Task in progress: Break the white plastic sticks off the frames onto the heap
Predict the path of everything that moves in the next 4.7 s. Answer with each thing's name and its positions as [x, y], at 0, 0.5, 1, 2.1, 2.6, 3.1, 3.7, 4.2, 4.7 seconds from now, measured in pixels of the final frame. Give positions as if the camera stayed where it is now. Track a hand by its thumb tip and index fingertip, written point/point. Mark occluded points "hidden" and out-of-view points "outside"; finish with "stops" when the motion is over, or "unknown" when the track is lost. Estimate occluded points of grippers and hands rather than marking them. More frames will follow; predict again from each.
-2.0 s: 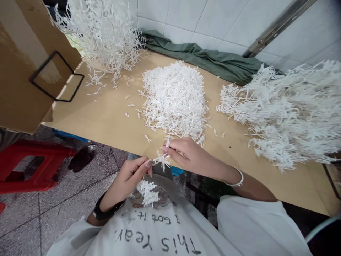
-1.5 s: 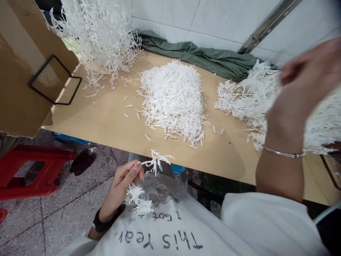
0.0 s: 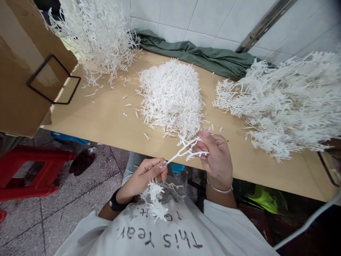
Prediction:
white branched plastic frame with sticks: [168, 174] [158, 168] [168, 170] [166, 183] [148, 180] [147, 186] [138, 198] [149, 193] [144, 181]
left hand: [164, 162]/[162, 180] [151, 150]/[153, 164] [163, 153]/[166, 159] [158, 164]/[160, 174] [145, 159]/[148, 164] [152, 175]/[152, 166] [150, 180]/[148, 179] [158, 180]/[156, 202] unknown
right hand: [200, 129]/[206, 149] [194, 120]/[196, 114] [178, 133]/[175, 144] [181, 198]/[173, 158] [199, 197]/[157, 187] [159, 190]/[170, 145] [171, 161]/[157, 174] [198, 184]/[180, 168] [154, 173]/[154, 174]

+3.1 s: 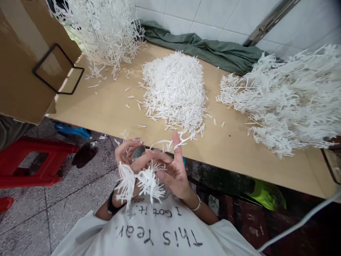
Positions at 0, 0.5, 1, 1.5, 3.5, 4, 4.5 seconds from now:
white branched plastic frame with sticks: [148, 171] [139, 182] [149, 177] [145, 167] [143, 138] [156, 160] [143, 146]
left hand: [153, 162]/[153, 153] [151, 166]/[149, 166] [159, 164]/[156, 186] unknown
right hand: [159, 173]/[171, 134] [172, 148]/[158, 161] [197, 166]/[181, 155] [155, 157]/[154, 161] [154, 130]/[162, 143] [182, 134]/[201, 149] [198, 82]/[202, 93]

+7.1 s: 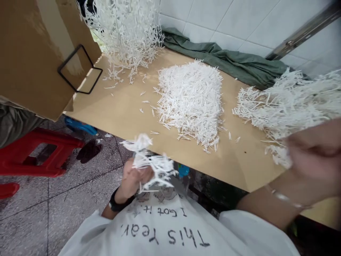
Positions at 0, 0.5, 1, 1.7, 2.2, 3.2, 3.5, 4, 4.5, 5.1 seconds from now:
white branched plastic frame with sticks: [152, 166] [158, 160] [169, 163] [172, 165] [151, 172] [175, 172] [173, 178] [171, 186] [168, 183] [171, 171]
left hand: [147, 171]/[146, 184] [154, 162]/[152, 179] [163, 165]/[154, 178] [160, 173]/[152, 185] [143, 178]/[142, 190] [175, 170]/[160, 181] [172, 177]/[156, 188] [170, 183]/[151, 192] [161, 179]/[143, 192] [163, 163]/[147, 179]

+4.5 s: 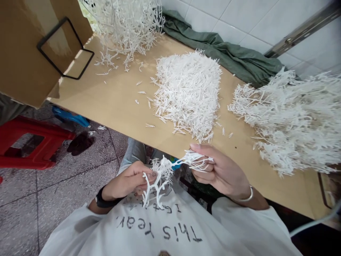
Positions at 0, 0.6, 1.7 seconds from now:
white branched plastic frame with sticks: [163, 176] [167, 165] [172, 165]
left hand: [155, 172]/[137, 185] [158, 156]/[142, 173] [169, 158]/[153, 167]
right hand: [188, 144]/[207, 160] [198, 116]/[212, 137] [171, 132]/[184, 144]

